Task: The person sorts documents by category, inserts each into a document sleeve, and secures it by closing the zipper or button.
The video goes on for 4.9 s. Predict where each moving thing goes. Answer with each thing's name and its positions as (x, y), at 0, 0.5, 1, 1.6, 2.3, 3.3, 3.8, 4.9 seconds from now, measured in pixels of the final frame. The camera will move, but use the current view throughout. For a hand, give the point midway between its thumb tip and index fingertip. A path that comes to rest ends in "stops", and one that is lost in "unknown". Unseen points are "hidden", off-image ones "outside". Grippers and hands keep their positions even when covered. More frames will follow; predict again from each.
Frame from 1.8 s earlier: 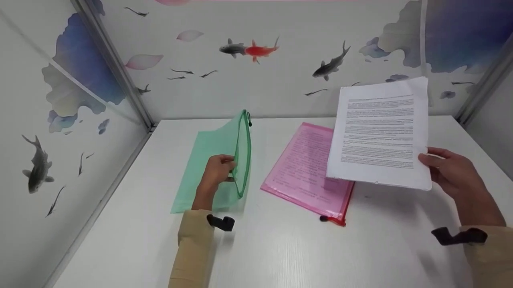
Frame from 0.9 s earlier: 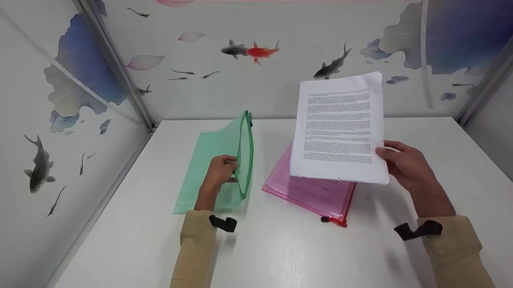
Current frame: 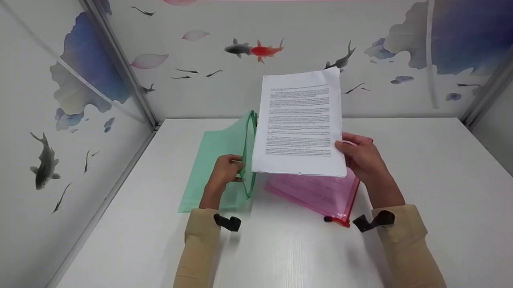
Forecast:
white printed paper document: (300, 123) (289, 127) (285, 141) (289, 149) (290, 148) (281, 150) (279, 150) (273, 152)
right hand: (337, 138) (327, 140) (325, 148) (327, 151) (327, 151) (314, 150) (312, 151) (304, 151)

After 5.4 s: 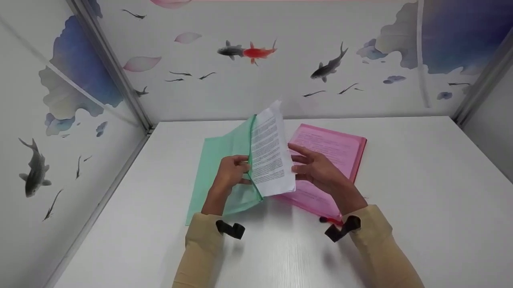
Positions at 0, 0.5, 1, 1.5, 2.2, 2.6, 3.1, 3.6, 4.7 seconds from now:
green translucent zipper document sleeve: (222, 159) (221, 160) (221, 159) (223, 157) (225, 158) (226, 158) (229, 156) (233, 154) (241, 157)
white printed paper document: (264, 155) (260, 157) (261, 157) (261, 157) (261, 158) (261, 159) (261, 159) (263, 158) (250, 158)
left hand: (254, 162) (253, 162) (254, 163) (256, 162) (258, 162) (259, 163) (259, 161) (260, 161) (266, 165)
right hand: (291, 156) (281, 159) (283, 161) (281, 160) (275, 164) (273, 164) (274, 158) (275, 154) (272, 157)

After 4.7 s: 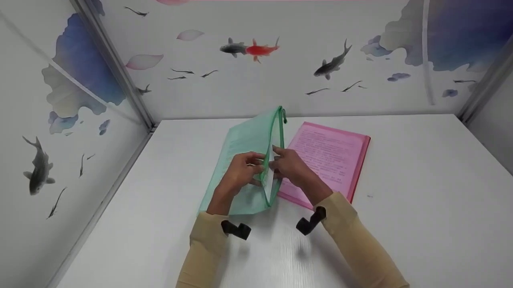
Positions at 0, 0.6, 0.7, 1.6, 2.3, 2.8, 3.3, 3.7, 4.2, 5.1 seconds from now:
green translucent zipper document sleeve: (244, 155) (245, 156) (246, 157) (249, 164) (247, 167) (250, 172) stops
white printed paper document: (253, 156) (253, 157) (254, 158) (255, 162) (250, 167) (250, 171) stops
left hand: (269, 163) (268, 163) (268, 163) (269, 167) (273, 176) (280, 186) (288, 191) (296, 163) (297, 142) (296, 144)
right hand: (275, 156) (283, 147) (285, 143) (287, 115) (292, 119) (297, 120) stops

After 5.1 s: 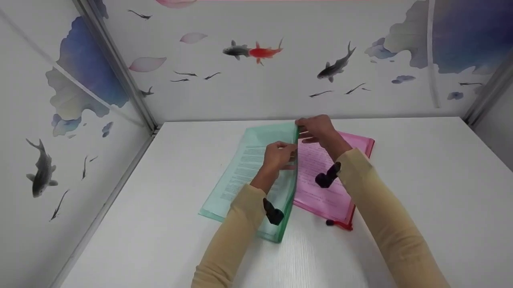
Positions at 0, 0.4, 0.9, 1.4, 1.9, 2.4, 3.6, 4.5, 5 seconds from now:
left hand: (299, 147) (299, 152) (300, 164) (296, 178) (293, 191) (286, 208) (277, 258) (273, 215) (273, 201)
right hand: (300, 125) (300, 124) (303, 120) (302, 120) (302, 119) (302, 118) (301, 111) (293, 115) (281, 142)

